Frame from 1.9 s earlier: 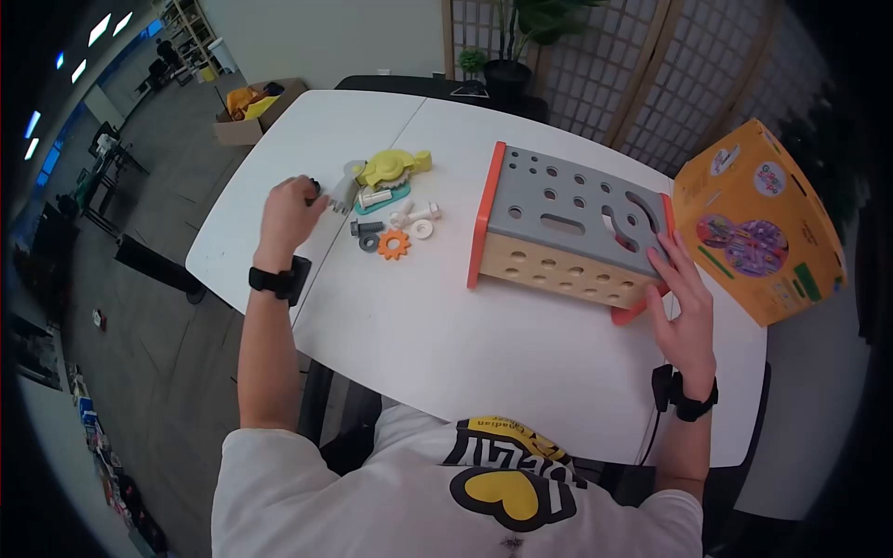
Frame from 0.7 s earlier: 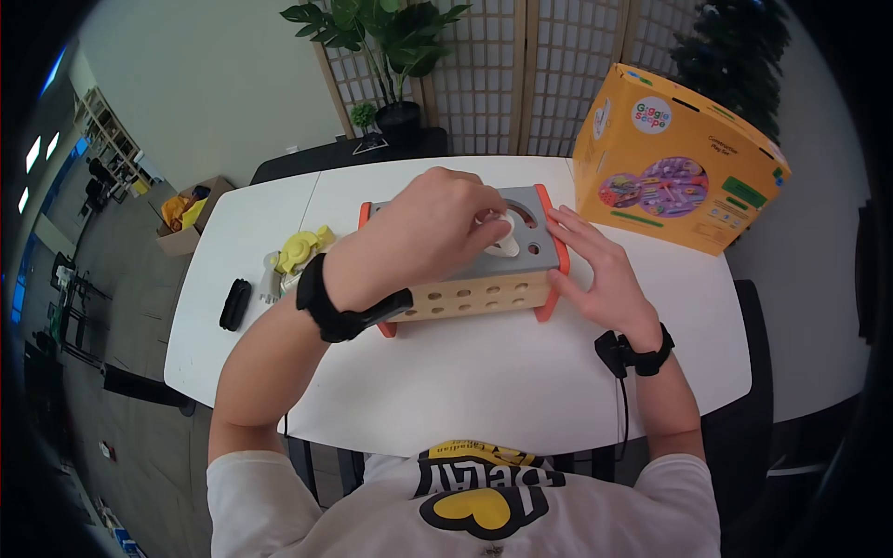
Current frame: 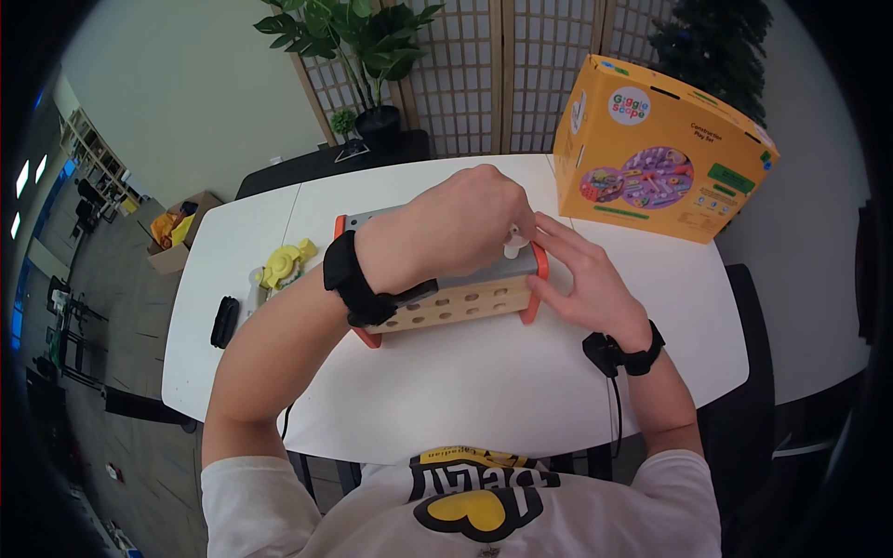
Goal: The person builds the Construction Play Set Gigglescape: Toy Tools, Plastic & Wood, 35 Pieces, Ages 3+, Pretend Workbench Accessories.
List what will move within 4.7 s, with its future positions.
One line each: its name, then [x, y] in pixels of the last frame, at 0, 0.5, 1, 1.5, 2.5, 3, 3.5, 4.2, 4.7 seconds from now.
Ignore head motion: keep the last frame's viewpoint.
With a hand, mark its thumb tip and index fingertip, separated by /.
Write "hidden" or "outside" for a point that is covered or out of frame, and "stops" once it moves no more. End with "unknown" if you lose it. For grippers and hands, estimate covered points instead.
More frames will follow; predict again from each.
left hand: [500, 234]/[518, 234] [510, 230]/[518, 224] [496, 233]/[500, 227] [500, 243]/[509, 233] [515, 243]/[521, 230] [513, 246]/[513, 234] [508, 258]/[515, 245] [479, 250]/[492, 240] [473, 244]/[479, 238]
right hand: [535, 280]/[530, 227] [536, 279]/[530, 230] [535, 279]/[529, 229] [536, 279]/[530, 229] [535, 279]/[528, 228] [538, 272]/[535, 228] [531, 278]/[527, 236] [517, 280]/[517, 238] [518, 278]/[517, 245]

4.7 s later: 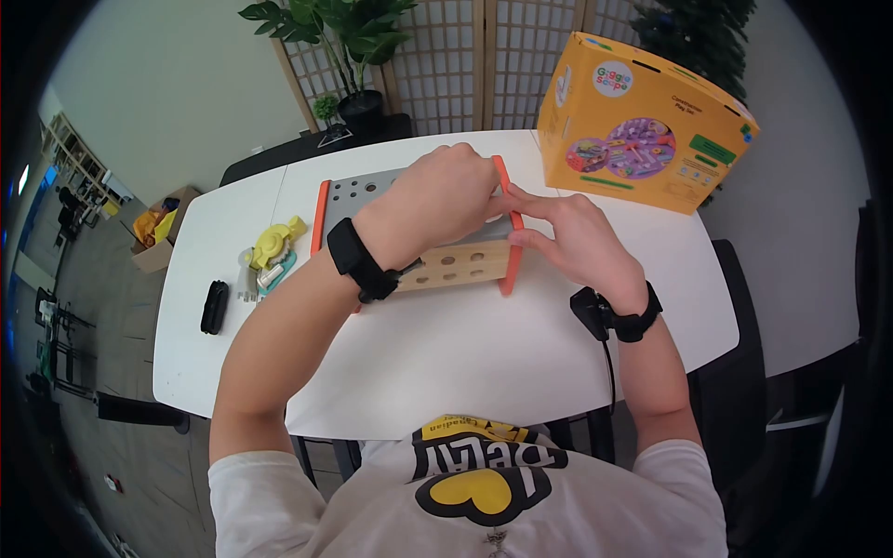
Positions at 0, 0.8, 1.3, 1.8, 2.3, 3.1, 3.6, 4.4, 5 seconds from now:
gray toy bolt: [269, 300] [269, 300] [269, 300] [269, 300] [269, 300] [269, 300] [265, 302] [261, 304] [277, 272]
left hand: [469, 204]/[474, 199] [494, 194]/[504, 192] [476, 210]/[497, 217] [489, 220]/[503, 216] [481, 216]/[477, 209] [491, 225]/[483, 221] [291, 208]/[289, 200] [265, 313]/[267, 299] [297, 281]/[293, 273]
right hand: [514, 236]/[510, 206] [512, 238]/[507, 205] [514, 241]/[509, 208] [513, 240]/[510, 205] [514, 237]/[508, 202] [514, 238]/[510, 203] [530, 238]/[524, 201] [413, 302]/[430, 308] [526, 211]/[538, 228]

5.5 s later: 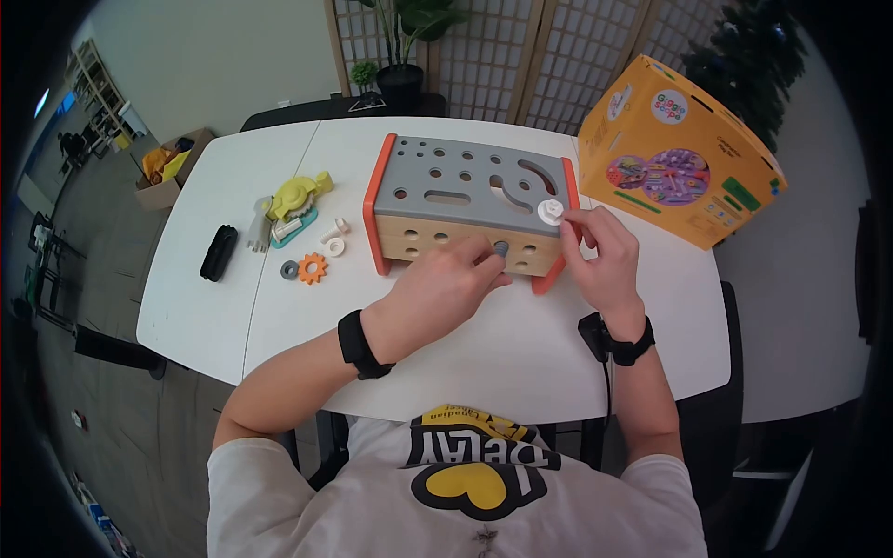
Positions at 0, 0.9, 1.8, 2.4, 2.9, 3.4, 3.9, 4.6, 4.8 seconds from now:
wooden toy workbench with orange ends: [470, 204] [470, 204] [495, 202] [488, 228] [477, 228] [472, 246] [468, 244] [455, 251] [455, 251]
gray toy bolt: [500, 250] [446, 222] stops
gray toy nut: [290, 269] [290, 269] [290, 269] [290, 269] [290, 269] [290, 269] [289, 269] [351, 196] [428, 193]
left hand: [501, 283]/[492, 271] [379, 272]/[414, 212] [396, 226]/[422, 198] [389, 232]/[379, 215] [388, 261]/[379, 254] [405, 327]/[404, 307] [290, 278]/[286, 254] [344, 220]/[347, 183] [414, 218]/[424, 177]
right hand: [567, 225]/[569, 221] [557, 262]/[573, 226] [589, 224]/[583, 206] [568, 130]/[563, 132] [563, 160]/[549, 137] [518, 139]/[503, 130] [527, 160]/[517, 135] [469, 222]/[452, 180] [453, 216]/[439, 178]

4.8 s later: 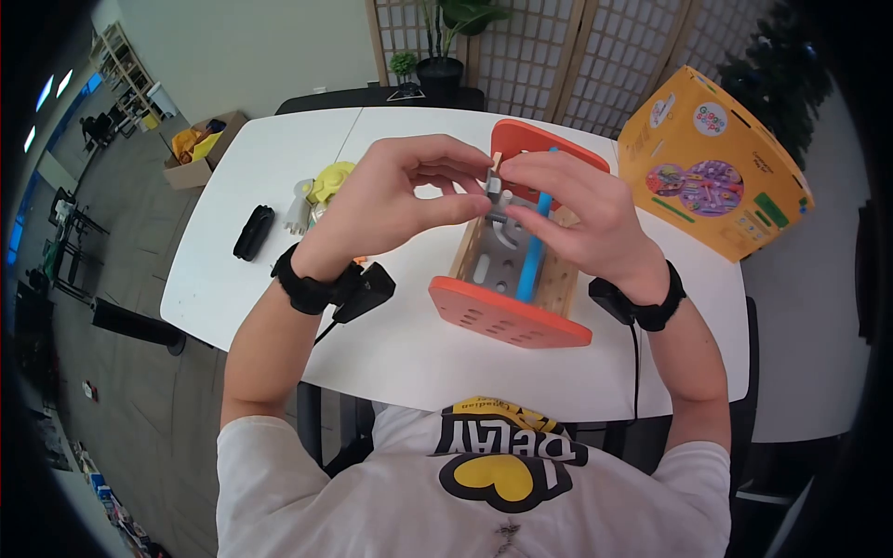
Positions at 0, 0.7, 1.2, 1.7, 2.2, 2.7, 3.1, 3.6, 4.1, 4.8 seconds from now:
gray toy nut: [494, 186] [570, 183] [512, 218] stops
left hand: [478, 209]/[488, 169] [482, 199]/[459, 208] [483, 207]/[468, 207] [483, 209]/[471, 211] [483, 207]/[470, 210] [484, 207]/[468, 212] [484, 208]/[468, 213] [485, 216]/[467, 222] stops
right hand: [515, 210]/[506, 171] [573, 181]/[571, 177] [515, 215]/[522, 212] [507, 213]/[512, 218] [505, 211]/[508, 231] [503, 196]/[517, 219] [500, 198]/[516, 220] [501, 208]/[512, 230] stops

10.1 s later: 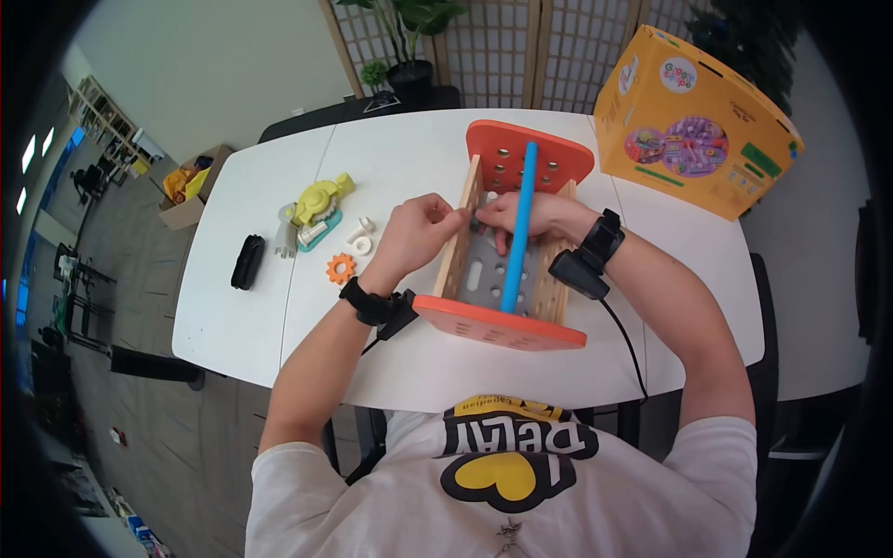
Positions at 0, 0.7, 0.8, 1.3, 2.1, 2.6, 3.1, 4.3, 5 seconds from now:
wooden toy workbench with orange ends: [508, 241] [499, 239] [493, 237] [490, 225] [483, 168] [497, 186] [491, 191] stops
orange toy gear: [342, 268] [342, 268] [342, 268] [342, 268] [342, 268] [342, 268] [342, 268] [334, 276] [324, 243]
long white toy peg: [313, 230] [313, 230] [313, 230] [313, 230] [313, 230] [313, 230] hidden [294, 238] [287, 239]
left hand: [464, 214]/[447, 225] [439, 341]/[434, 303] [424, 316]/[414, 281] [369, 204]/[390, 241] [377, 194]/[371, 171] [405, 229]/[394, 209] [346, 233]/[339, 228] [299, 251]/[288, 239] [289, 261]/[275, 246]
right hand: [479, 215]/[490, 236] [573, 147]/[571, 138] [581, 151]/[579, 147] [583, 151]/[570, 190] [602, 176]/[593, 156] [590, 235]/[585, 196] [591, 246]/[606, 240] [358, 284]/[348, 270] [333, 243]/[337, 245]

